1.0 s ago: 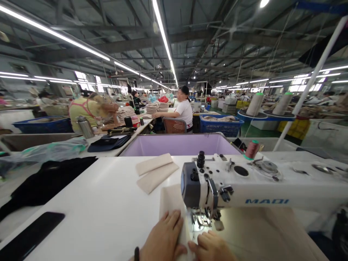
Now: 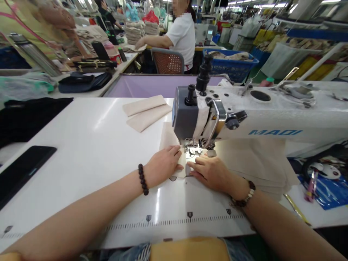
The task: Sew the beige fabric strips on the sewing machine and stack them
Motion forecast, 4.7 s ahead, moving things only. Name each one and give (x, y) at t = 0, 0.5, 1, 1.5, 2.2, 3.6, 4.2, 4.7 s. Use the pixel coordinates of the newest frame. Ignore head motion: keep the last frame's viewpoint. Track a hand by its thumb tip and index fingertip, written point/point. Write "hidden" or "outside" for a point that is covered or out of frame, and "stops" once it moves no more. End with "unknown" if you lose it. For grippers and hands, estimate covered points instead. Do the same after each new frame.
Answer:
beige fabric strip: (174, 149) (174, 149) (174, 148) (173, 147) (174, 145) (173, 136) stops
left hand: (183, 168)/(181, 155) (183, 164)/(183, 153) (183, 163)/(183, 151) (184, 161)/(183, 150) (184, 160)/(184, 150) (183, 161)/(184, 162) (183, 159)/(185, 156) (183, 158)/(185, 156)
right hand: (189, 172)/(189, 167) (189, 170)/(190, 167) (190, 169)/(190, 166) (189, 168)/(190, 165) (189, 168)/(189, 165) (189, 164)/(188, 161) stops

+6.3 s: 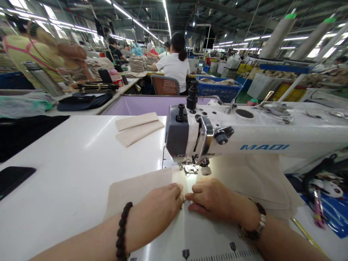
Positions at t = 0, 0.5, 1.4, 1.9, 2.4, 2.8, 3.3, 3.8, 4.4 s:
beige fabric strip: (146, 194) (147, 180) (148, 161) (143, 161) (159, 184) (166, 168) (169, 167) stops
right hand: (188, 208)/(190, 204) (184, 196)/(186, 191) (183, 189)/(182, 179) (183, 189)/(184, 182) (183, 189)/(185, 184) (186, 188)/(186, 188) stops

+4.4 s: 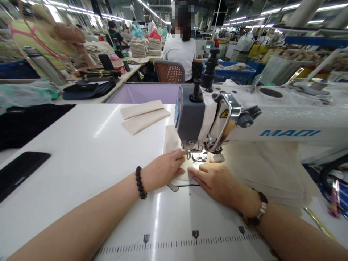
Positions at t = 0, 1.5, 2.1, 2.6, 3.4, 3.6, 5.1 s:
beige fabric strip: (177, 152) (174, 138) (154, 169) (156, 176) (157, 158) (158, 151) (149, 126)
beige fabric strip: (264, 169) (264, 169) (264, 169) (264, 169) (264, 169) (264, 169) (252, 172)
left hand: (184, 169)/(187, 161) (185, 161)/(187, 161) (189, 170)/(184, 171) (190, 189)/(184, 191) (184, 170)/(188, 170) (183, 161)/(187, 162) (173, 162)/(182, 155)
right hand: (194, 175)/(193, 174) (192, 172)/(191, 166) (194, 171)/(193, 170) (195, 188)/(199, 190) (193, 174)/(192, 169) (192, 173)/(191, 168) (244, 167)/(239, 171)

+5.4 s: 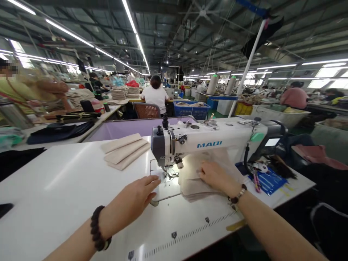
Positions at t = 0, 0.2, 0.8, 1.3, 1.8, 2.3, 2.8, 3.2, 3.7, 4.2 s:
beige fabric strip: (206, 173) (210, 169) (183, 225) (148, 225) (144, 211) (142, 207) (143, 209) (142, 208) stops
left hand: (152, 192)/(162, 183) (159, 206)/(170, 195) (156, 227)/(169, 232) (106, 259)/(125, 239) (107, 236)/(123, 230) (116, 225)/(114, 234) (114, 226)/(123, 215) (114, 225)/(121, 217) (116, 220)/(122, 214) (119, 219)/(120, 214)
right hand: (204, 170)/(202, 174) (223, 167)/(220, 173) outside/(195, 247) (188, 235)/(179, 227) (177, 209)/(175, 216) (175, 207)/(171, 201) (172, 206)/(171, 203) (170, 205)/(170, 203) (172, 205)/(171, 204) (173, 203)/(169, 204)

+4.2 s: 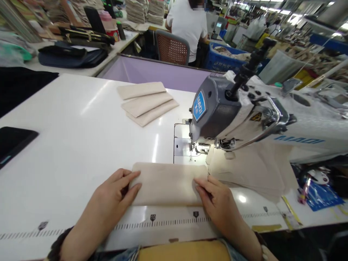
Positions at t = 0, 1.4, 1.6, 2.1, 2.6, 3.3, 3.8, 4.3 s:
beige fabric strip: (169, 184) (165, 184) (170, 187) (180, 150) (182, 144) (183, 141) (181, 134) (181, 129)
left hand: (140, 183)/(141, 173) (150, 188)/(142, 165) (158, 202)/(161, 182) (186, 157)/(187, 151) (188, 156)/(190, 148) (188, 156)/(189, 152) (191, 159)/(185, 162) (190, 153)/(188, 154)
right hand: (200, 185)/(193, 181) (174, 199)/(173, 177) (177, 197)/(175, 176) (197, 171)/(193, 162) (198, 169)/(193, 162) (197, 169)/(195, 162) (197, 166)/(194, 160) (197, 164)/(195, 158)

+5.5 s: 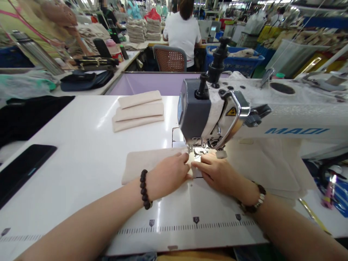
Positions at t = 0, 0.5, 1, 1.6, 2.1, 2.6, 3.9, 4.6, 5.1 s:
beige fabric strip: (158, 165) (159, 164) (159, 145) (155, 140) (170, 165) (179, 151) (178, 142) (176, 132) (175, 132)
right hand: (201, 169)/(193, 168) (202, 174)/(199, 177) (200, 166)/(193, 163) (201, 167)/(194, 164) (200, 167)/(194, 164) (200, 170)/(194, 168) (200, 169)/(194, 166) (200, 164)/(192, 157) (200, 164)/(192, 157)

